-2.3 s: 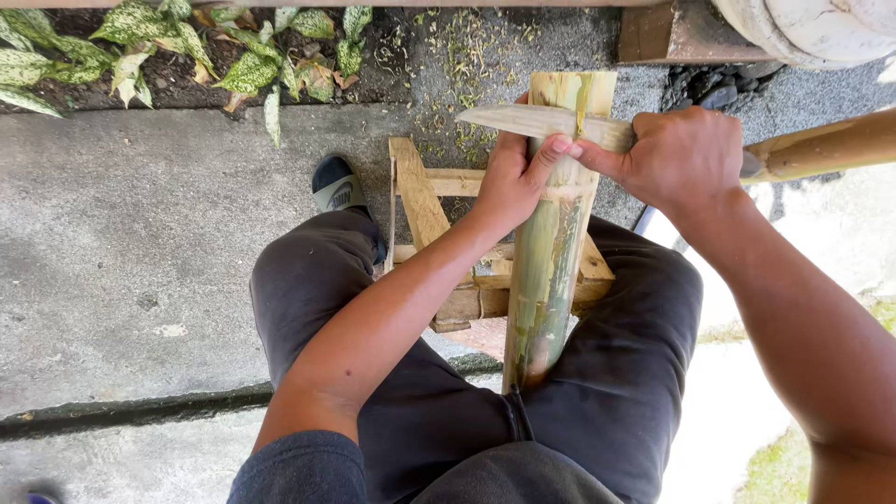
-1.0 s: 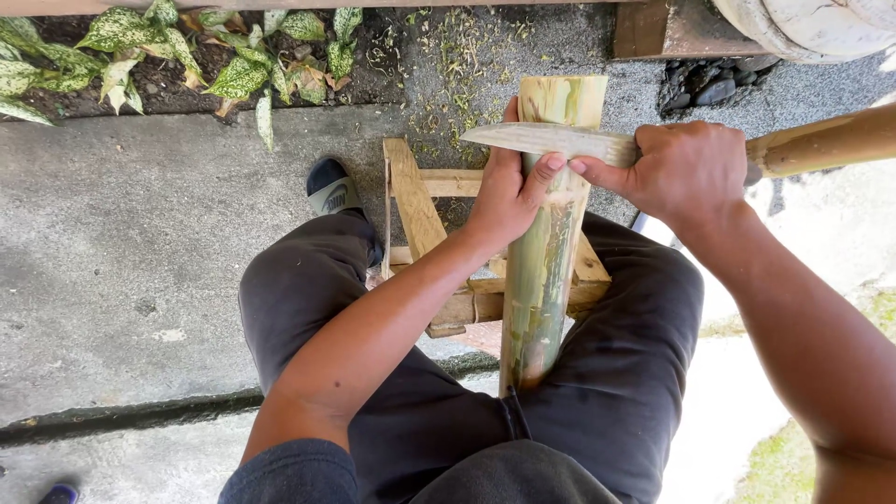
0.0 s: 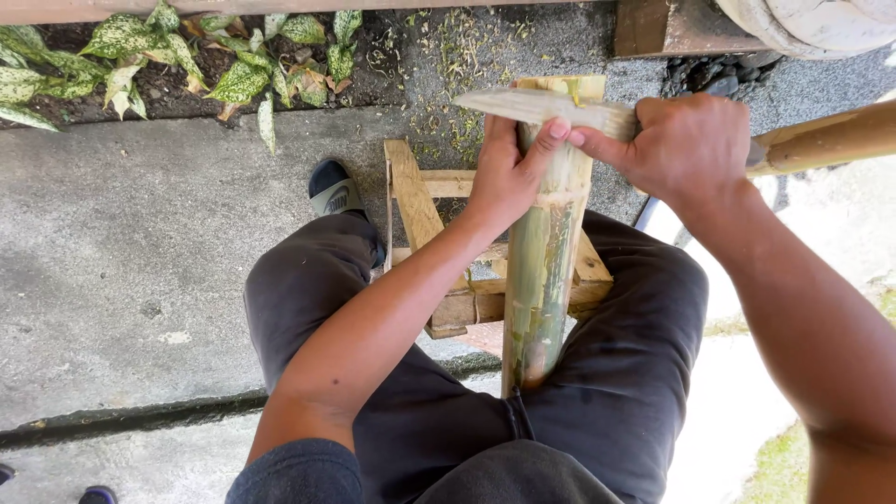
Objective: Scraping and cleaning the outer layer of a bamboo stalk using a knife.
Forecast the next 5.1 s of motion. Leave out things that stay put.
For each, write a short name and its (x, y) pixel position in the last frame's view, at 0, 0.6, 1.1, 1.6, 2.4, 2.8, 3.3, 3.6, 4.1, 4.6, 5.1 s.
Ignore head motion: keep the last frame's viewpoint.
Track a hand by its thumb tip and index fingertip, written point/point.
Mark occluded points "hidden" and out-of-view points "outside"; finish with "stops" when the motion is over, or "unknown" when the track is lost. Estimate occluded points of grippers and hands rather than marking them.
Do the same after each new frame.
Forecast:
large knife with dark handle: (602, 119) (610, 115) (609, 132) (610, 134) (604, 120) (602, 121) (598, 119) (597, 163) (602, 134) (600, 134) (598, 93)
left hand: (560, 127)/(538, 95) (573, 121)/(552, 99) (570, 140)/(548, 112) (572, 143)/(540, 105) (555, 130)/(548, 112) (552, 133)/(552, 126) (550, 128)/(547, 117) (553, 171)/(546, 139) (555, 143)/(552, 135) (550, 142)/(548, 130) (548, 100)/(554, 101)
right hand: (574, 150)/(657, 156) (585, 138)/(663, 155) (579, 159)/(652, 166) (583, 153)/(651, 169) (570, 154)/(657, 164) (571, 154)/(659, 163) (567, 150)/(653, 161) (567, 190)/(648, 195) (574, 161)/(652, 176) (569, 164)/(653, 174) (568, 124)/(654, 135)

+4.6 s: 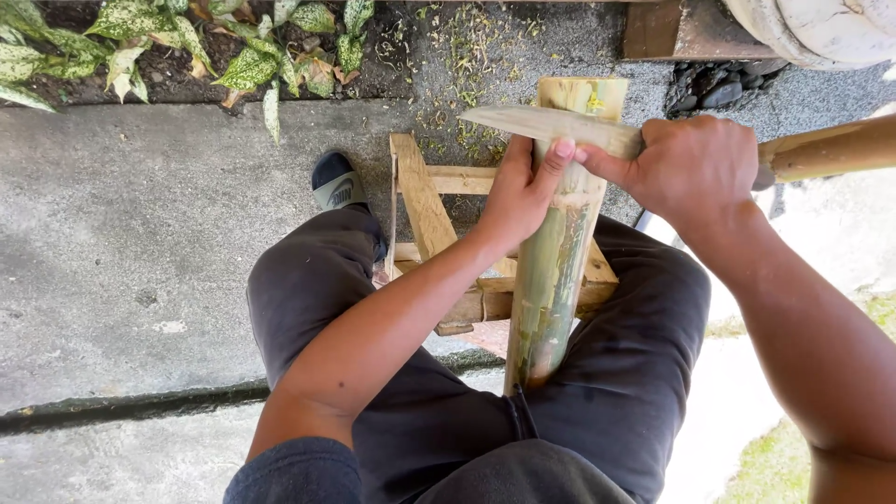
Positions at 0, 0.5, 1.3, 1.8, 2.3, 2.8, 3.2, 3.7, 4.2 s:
large knife with dark handle: (612, 136) (610, 96) (613, 154) (621, 88) (620, 124) (611, 129) (610, 122) (613, 110) (614, 102)
left hand: (565, 143)/(559, 132) (563, 102)/(565, 103) (558, 154)/(545, 119) (571, 87)/(570, 105) (562, 125)/(561, 109) (558, 127)/(553, 113) (552, 120)/(552, 108) (554, 110)/(556, 102) (561, 100)/(556, 98)
right hand: (580, 165)/(663, 176) (580, 126)/(665, 138) (579, 180)/(662, 193) (589, 120)/(668, 134) (585, 154)/(667, 170) (582, 152)/(659, 169) (578, 138)/(657, 150) (580, 139)/(664, 149) (579, 130)/(663, 150)

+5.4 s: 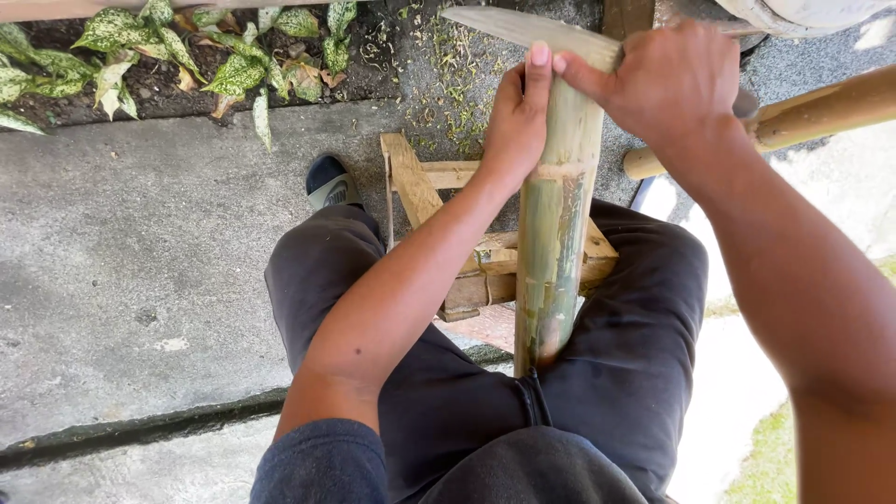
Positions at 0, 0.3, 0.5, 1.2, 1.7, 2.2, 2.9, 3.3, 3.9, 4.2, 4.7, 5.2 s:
large knife with dark handle: (594, 49) (606, 103) (607, 72) (606, 34) (651, 126) (638, 120) (662, 128) (651, 132) (644, 135) (648, 148) (647, 133) (643, 131)
short green partly scraped bamboo stalk: (554, 213) (555, 218) (555, 212) (547, 213) (517, 204) (482, 201) (482, 201) (482, 201) (482, 201) (482, 201) (482, 201) (501, 206)
left hand: (538, 56)/(551, 72) (561, 102)/(542, 82) (560, 71)/(535, 59) (561, 47)/(558, 72) (588, 63)/(569, 3) outside/(422, 53) (499, 60)/(428, 61) (430, 33)/(424, 54) (635, 155)/(640, 144) (678, 146)/(699, 106) outside (478, 109)/(510, 116)
right hand: (574, 75)/(647, 88) (577, 128)/(651, 143) (578, 92)/(656, 110) (578, 48)/(648, 86) (626, 126)/(631, 163) (621, 142)/(626, 147) (652, 144)/(637, 156) (640, 148)/(635, 158) (628, 162)/(644, 160) (635, 171)/(654, 167) (633, 160)/(636, 161) (626, 157)/(616, 168)

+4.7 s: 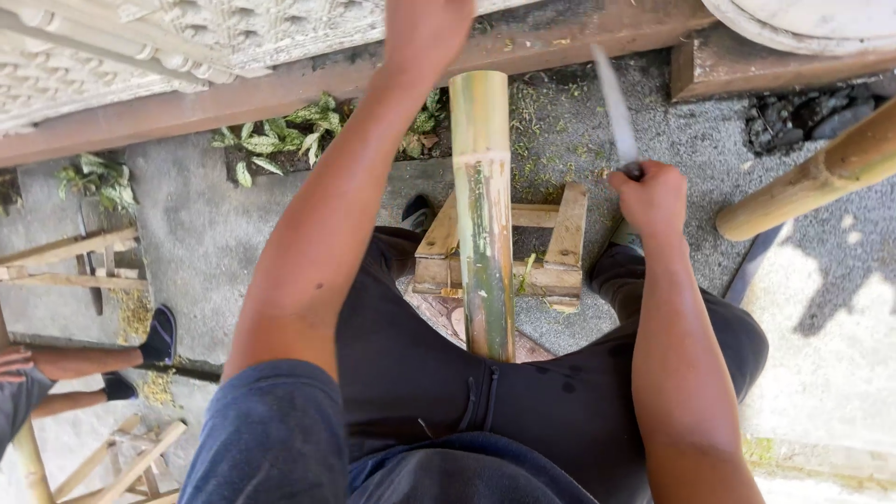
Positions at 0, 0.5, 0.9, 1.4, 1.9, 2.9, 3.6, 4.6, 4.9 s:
large knife with dark handle: (626, 151) (627, 151) (613, 153) (596, 152) (602, 150) (571, 119) (585, 149) (575, 146) (553, 215)
short green partly scraped bamboo stalk: (484, 217) (499, 217) (520, 226) (513, 223) (501, 220) (520, 221) (500, 229) (487, 219) (490, 233)
left hand: outside/(434, 24) (456, 135)/(494, 143) (469, 107)/(503, 114) (465, 78)/(506, 100) (499, 208)/(477, 163) (437, 174)/(445, 179) (500, 221)/(513, 189) (503, 247)/(471, 191) (527, 304)/(467, 253)
right hand: (611, 176)/(624, 180) (613, 177)/(608, 188) (601, 179)/(600, 190) (586, 178)/(585, 191) (591, 170)/(589, 182) (571, 128)/(569, 173) (561, 159)/(573, 184) (558, 158)/(577, 186) (541, 229)/(570, 245)

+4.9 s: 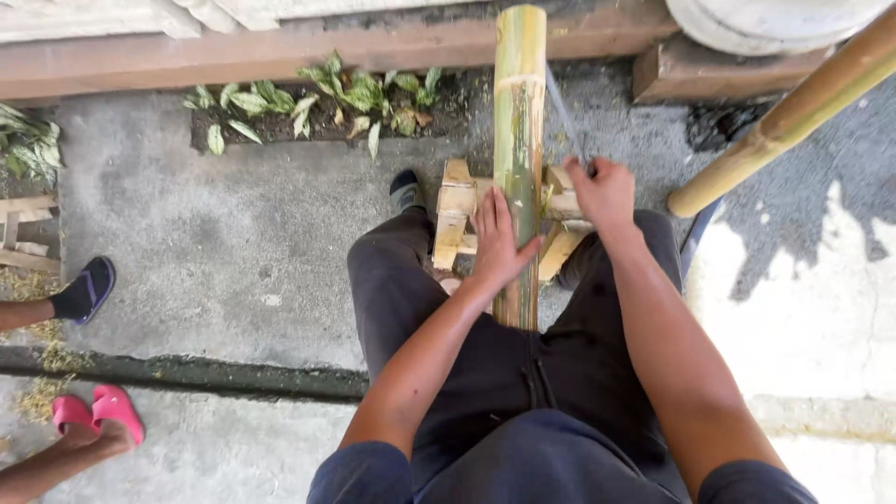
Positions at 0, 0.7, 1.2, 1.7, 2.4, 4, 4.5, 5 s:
large knife with dark handle: (580, 151) (554, 196) (545, 182) (543, 178) (542, 170) (543, 111) (541, 116) (539, 120)
left hand: (545, 239)/(494, 189) (515, 220)/(496, 203) (511, 153)/(498, 131) (509, 142)/(499, 126) (509, 136)/(503, 130) unknown
right hand: (570, 162)/(588, 182) (531, 204)/(580, 210) (521, 193)/(573, 194) (518, 190)/(573, 192) (517, 185)/(573, 188) (523, 123)/(564, 109) unknown

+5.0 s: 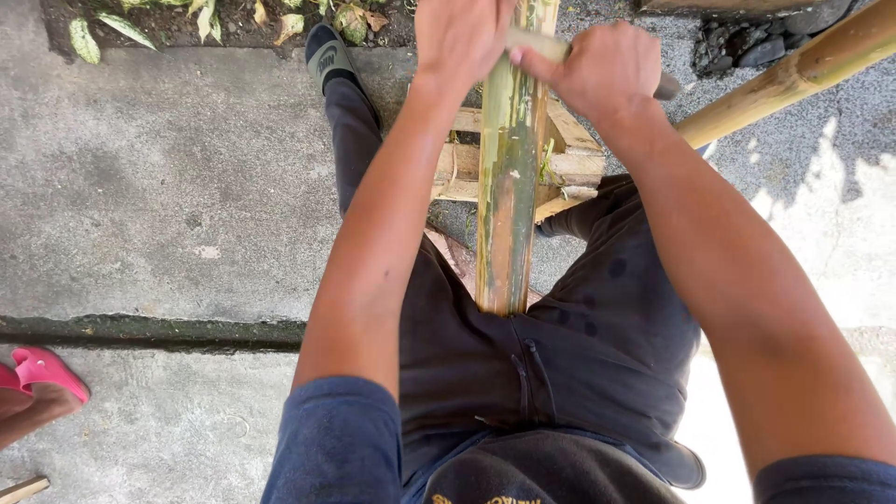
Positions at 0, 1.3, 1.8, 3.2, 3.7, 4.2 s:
large knife with dark handle: (549, 48) (554, 78) (557, 59) (549, 22) (548, 133) (552, 120)
right hand: (519, 58)/(586, 74) (525, 100)/(597, 102) (524, 79)/(600, 79) (515, 35)/(559, 38) (518, 153)/(587, 146) (523, 139)/(593, 134)

